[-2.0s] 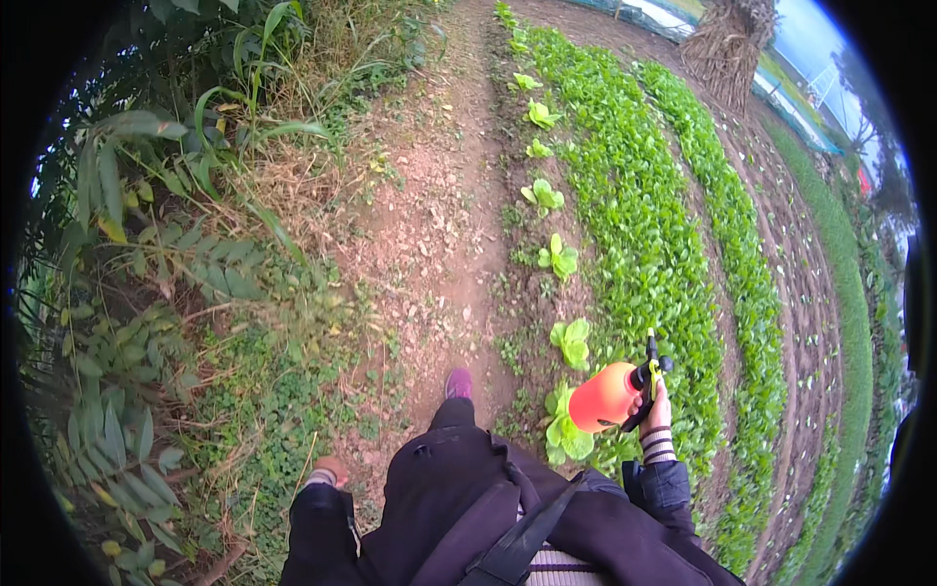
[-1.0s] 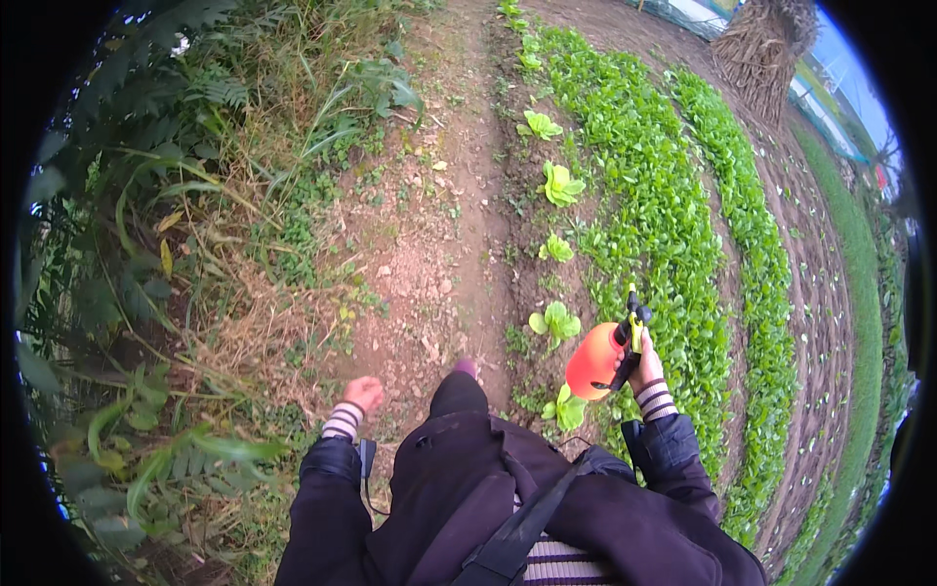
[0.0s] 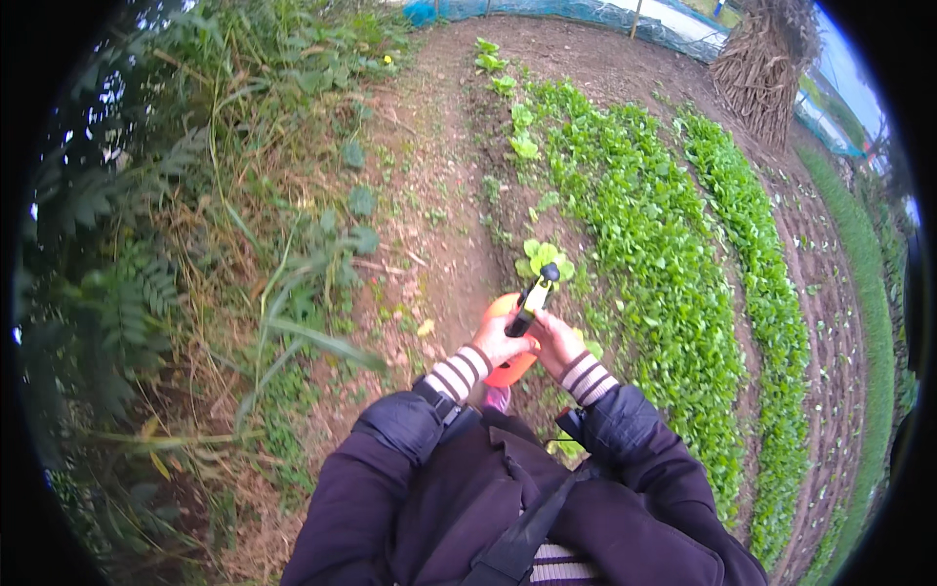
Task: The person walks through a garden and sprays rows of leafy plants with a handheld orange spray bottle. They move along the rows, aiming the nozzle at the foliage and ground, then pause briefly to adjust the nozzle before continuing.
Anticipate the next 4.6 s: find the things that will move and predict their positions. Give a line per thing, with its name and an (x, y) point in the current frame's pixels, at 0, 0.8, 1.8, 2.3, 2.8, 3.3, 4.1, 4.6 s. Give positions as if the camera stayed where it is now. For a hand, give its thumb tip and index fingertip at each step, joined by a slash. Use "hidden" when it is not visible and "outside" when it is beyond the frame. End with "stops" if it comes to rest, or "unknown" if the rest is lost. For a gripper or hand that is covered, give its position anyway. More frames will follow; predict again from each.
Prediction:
orange pump spray bottle: (511, 331) (493, 172) (457, 35) (476, 24) (487, 17) (506, 21) (521, 23) (517, 25)
left hand: (533, 344)/(531, 331) (507, 173)/(510, 167) (464, 39)/(461, 41) (479, 37)/(482, 37) (496, 24)/(498, 26) (501, 28)/(506, 29) (518, 31)/(520, 33) (512, 33)/(515, 34)
right hand: (540, 310)/(521, 306) (515, 150)/(525, 151) (474, 21)/(482, 23) (496, 7)/(500, 5) (514, 6)/(516, 6) (513, 15)/(519, 16) (535, 17)/(539, 19) (528, 20)/(532, 20)

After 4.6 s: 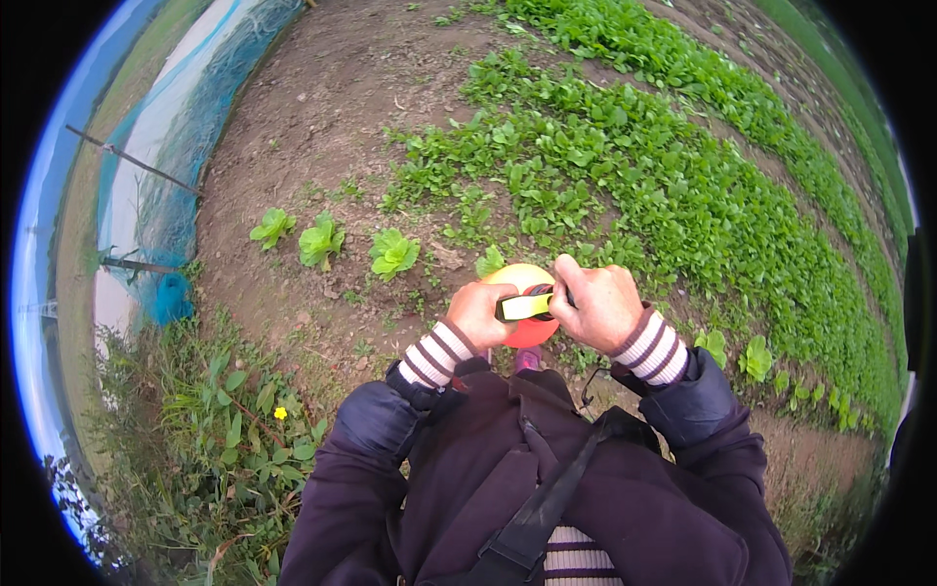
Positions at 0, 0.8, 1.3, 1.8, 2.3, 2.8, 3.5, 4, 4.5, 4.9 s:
orange pump spray bottle: (520, 303) (328, 244) (299, 261) (274, 288) (266, 312) (265, 300) (279, 310) (295, 327) (305, 338) (328, 339)
left hand: (516, 316)/(519, 307) (365, 263)/(370, 255) (313, 266)/(316, 260) (264, 280)/(274, 290) (237, 292)/(250, 305) (232, 282)/(244, 293) (252, 286)/(262, 300) (283, 299)/(286, 314) (294, 313)/(297, 328) (328, 313)/(322, 329)
right hand: (559, 289)/(567, 279) (370, 222)/(370, 219) (315, 240)/(323, 230) (460, 231)/(471, 229) (587, 322)/(590, 332) (602, 339)/(604, 350) (599, 353)/(601, 364) (590, 379)/(592, 390) (593, 410)/(593, 422) (601, 475)/(597, 485)

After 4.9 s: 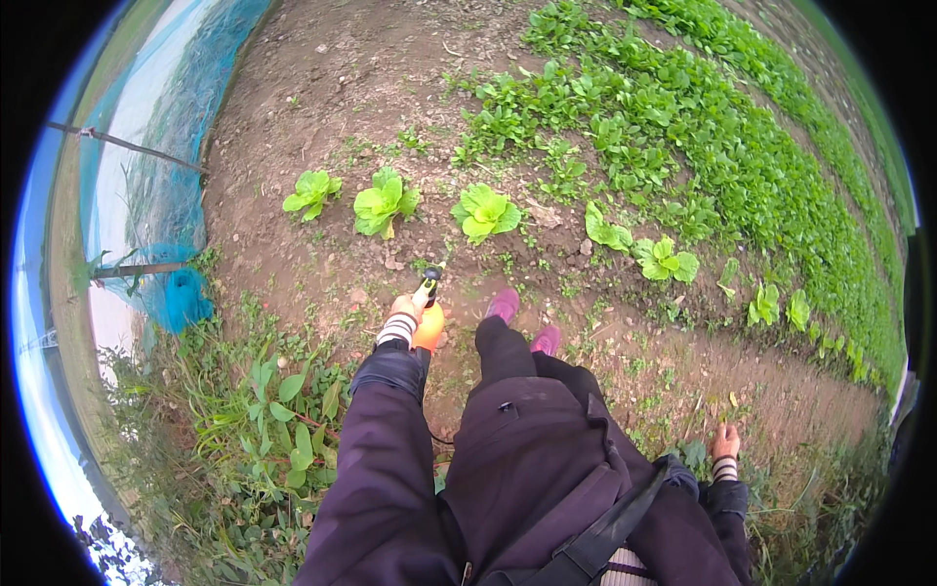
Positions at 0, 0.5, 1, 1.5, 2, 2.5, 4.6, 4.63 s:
orange pump spray bottle: (427, 321) (430, 312) (453, 289) (513, 269) (522, 267) (546, 290) (610, 278) (612, 276)
left hand: (426, 289)/(417, 309) (431, 286)/(426, 293) (469, 270)/(457, 270) (530, 254)/(518, 253) (540, 238)/(527, 252) (570, 263)/(552, 273) (634, 288)/(621, 283) (637, 286)/(623, 281)
right hand: (721, 421)/(718, 431) (669, 489)/(663, 496) (626, 503)/(618, 510) (608, 522)/(600, 528) (607, 518)/(598, 524) (605, 517)/(597, 521) (582, 507)/(574, 512) (582, 508)/(574, 513)

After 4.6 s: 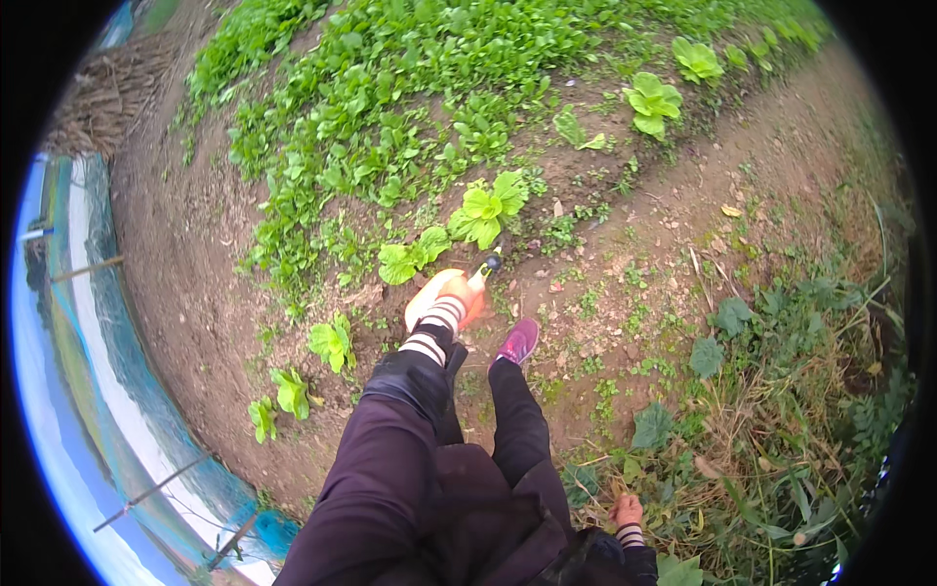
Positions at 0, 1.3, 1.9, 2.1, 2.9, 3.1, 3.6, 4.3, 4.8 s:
orange pump spray bottle: (445, 294) (517, 226) (609, 162) (614, 161) (602, 149) (634, 124) (695, 89) (693, 101) (692, 90)
left hand: (476, 275)/(464, 280) (530, 200)/(517, 205) (623, 132)/(604, 143) (627, 131)/(603, 139) (613, 121)/(595, 132) (640, 97)/(624, 107) (700, 64)/(691, 74) (690, 80)/(684, 89) (688, 68)/(683, 79)
right hand: (624, 492)/(619, 502) (662, 447)/(656, 456) (703, 423)/(697, 430) (707, 425)/(701, 432) (746, 383)/(740, 392) (753, 370)/(748, 379) (793, 300)/(790, 307) (824, 269)/(822, 276) (829, 267)/(826, 278)

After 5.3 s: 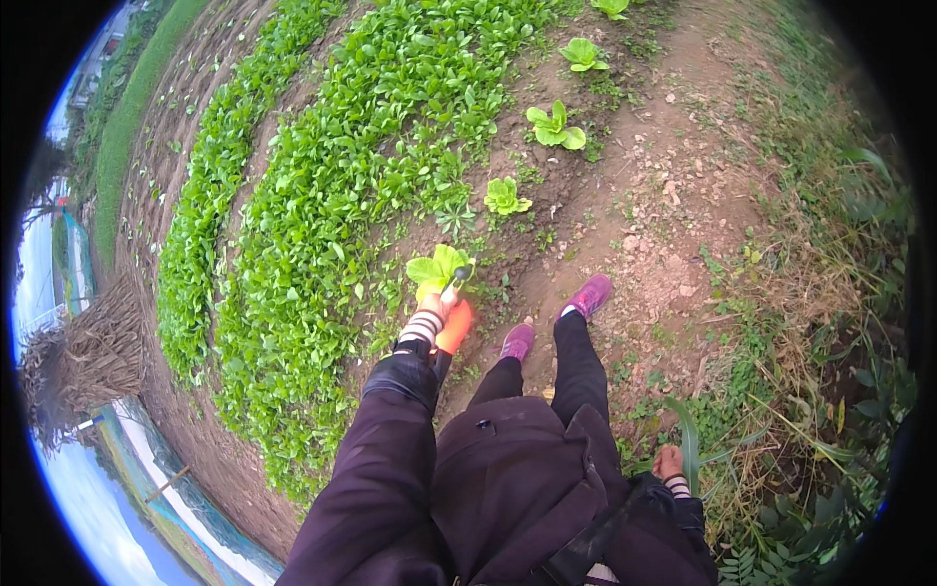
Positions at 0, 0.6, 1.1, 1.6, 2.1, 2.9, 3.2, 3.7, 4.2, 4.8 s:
orange pump spray bottle: (454, 318) (487, 297) (495, 280) (526, 219) (530, 231) (560, 122) (577, 102) (588, 95) (581, 116) (600, 44)
left hand: (452, 288)/(446, 300) (485, 258)/(477, 280) (497, 244)/(486, 260) (521, 186)/(508, 199) (531, 202)/(517, 211) (561, 92)/(549, 112) (563, 69)/(563, 87) (580, 70)/(575, 89) (577, 93)/(566, 106) (599, 27)/(592, 37)
right hand: (665, 443)/(660, 452) (675, 446)/(671, 456) (691, 431)/(687, 442) (732, 390)/(728, 399) (746, 351)/(743, 363) (756, 312)/(754, 322) (772, 298)/(771, 306) (793, 259)/(793, 266) (798, 218)/(798, 227) (792, 180)/(793, 188)

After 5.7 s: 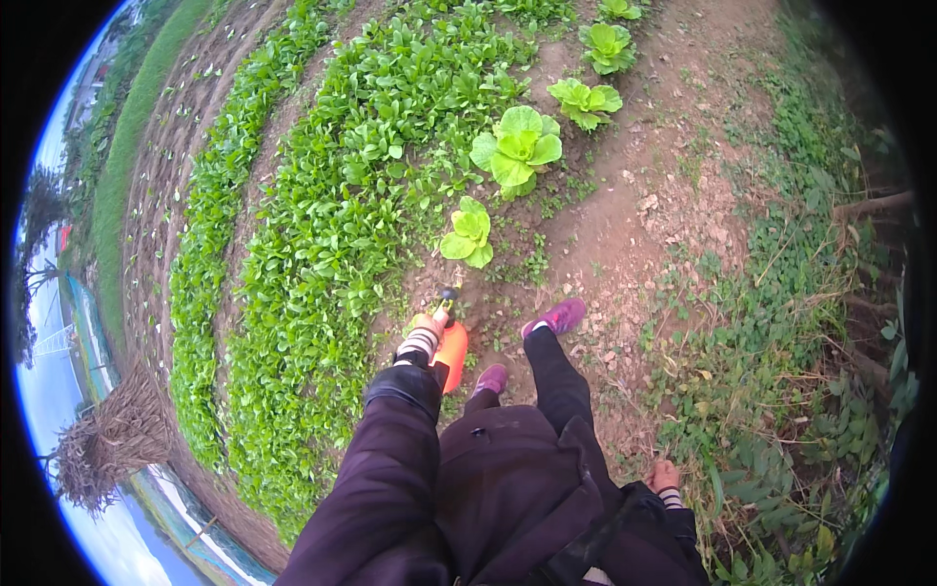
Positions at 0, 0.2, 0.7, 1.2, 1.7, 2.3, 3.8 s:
orange pump spray bottle: (448, 344) (446, 340) (475, 271) (478, 248) (508, 211) (471, 266) (534, 185)
left hand: (444, 306)/(438, 327) (439, 297)/(435, 320) (478, 232)/(464, 251) (478, 195)/(470, 220) (507, 173)/(495, 192) (469, 228)/(455, 248) (540, 153)/(523, 169)
right hand: (659, 458)/(655, 467) (657, 450)/(653, 459) (679, 444)/(673, 451) (685, 440)/(679, 450) (712, 407)/(708, 417) (725, 376)/(721, 388) (754, 347)/(752, 358)

